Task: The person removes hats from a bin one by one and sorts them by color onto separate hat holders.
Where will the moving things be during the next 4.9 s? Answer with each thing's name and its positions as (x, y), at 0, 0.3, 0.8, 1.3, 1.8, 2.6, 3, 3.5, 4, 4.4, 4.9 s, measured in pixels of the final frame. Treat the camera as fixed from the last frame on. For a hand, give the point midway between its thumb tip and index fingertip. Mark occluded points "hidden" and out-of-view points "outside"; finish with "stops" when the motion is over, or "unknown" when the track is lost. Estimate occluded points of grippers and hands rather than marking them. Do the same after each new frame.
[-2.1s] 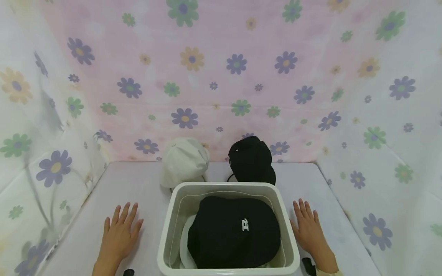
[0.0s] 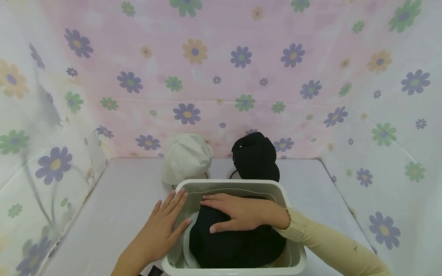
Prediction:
black cap with small white logo: (237, 235) (237, 235) (237, 235) (236, 234) (237, 233) (237, 232) (236, 229) (236, 227) (236, 223) (240, 220) (243, 211)
right hand: (200, 215) (199, 220) (192, 227) (194, 233) (197, 230) (203, 231) (210, 223) (219, 215) (227, 207) (232, 200) (240, 189)

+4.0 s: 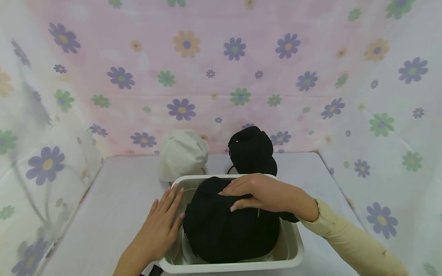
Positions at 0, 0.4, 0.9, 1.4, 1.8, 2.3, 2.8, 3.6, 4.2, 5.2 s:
black cap with small white logo: (231, 219) (234, 217) (237, 207) (241, 189) (244, 174) (256, 147) (262, 128) (255, 139) (256, 144) (257, 147)
right hand: (222, 203) (227, 197) (235, 185) (242, 163) (249, 148) (265, 122) (264, 101) (246, 116) (244, 121) (245, 126)

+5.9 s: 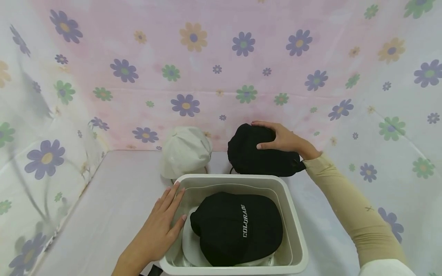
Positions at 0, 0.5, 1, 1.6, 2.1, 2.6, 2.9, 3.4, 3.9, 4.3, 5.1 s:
left hand: (182, 202) (181, 202) (182, 202) (194, 154) (217, 122) (224, 129) (226, 133) (229, 141) (232, 135) (234, 137) (232, 142)
right hand: (249, 135) (247, 138) (248, 137) (261, 116) (283, 122) (280, 143) (281, 147) (283, 150) (283, 151) (282, 149) (277, 153)

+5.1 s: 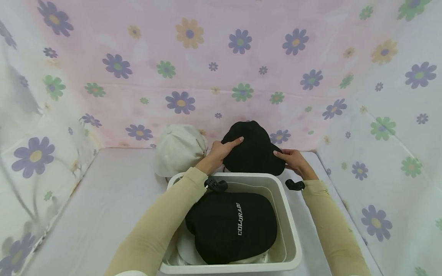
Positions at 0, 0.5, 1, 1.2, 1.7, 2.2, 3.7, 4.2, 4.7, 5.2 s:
left hand: (227, 140) (228, 141) (226, 140) (223, 139) (205, 113) (167, 165) (181, 199) (180, 199) unknown
right hand: (272, 151) (268, 154) (269, 156) (270, 156) (283, 142) (241, 152) (187, 227) (191, 237) (193, 233) (197, 228)

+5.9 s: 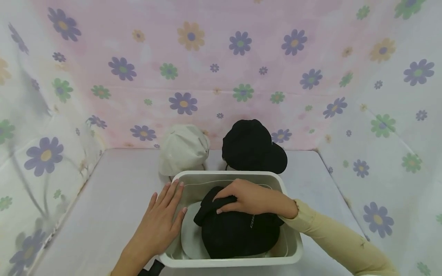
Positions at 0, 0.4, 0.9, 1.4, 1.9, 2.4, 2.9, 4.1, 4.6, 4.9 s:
black cap with COLORADO lettering: (239, 220) (239, 219) (238, 213) (242, 197) (252, 169) (266, 134) (264, 133) (253, 140) stops
right hand: (210, 211) (215, 207) (221, 197) (235, 180) (257, 150) (274, 112) (262, 103) (241, 117) (239, 124) (243, 126)

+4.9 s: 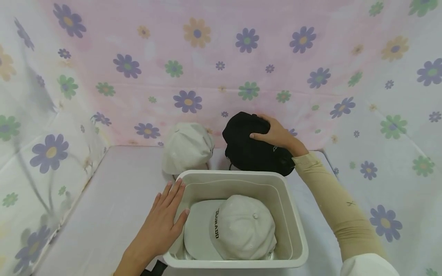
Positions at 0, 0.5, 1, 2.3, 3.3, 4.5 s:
right hand: (248, 125) (248, 128) (249, 128) (278, 140) (286, 152) (287, 144)

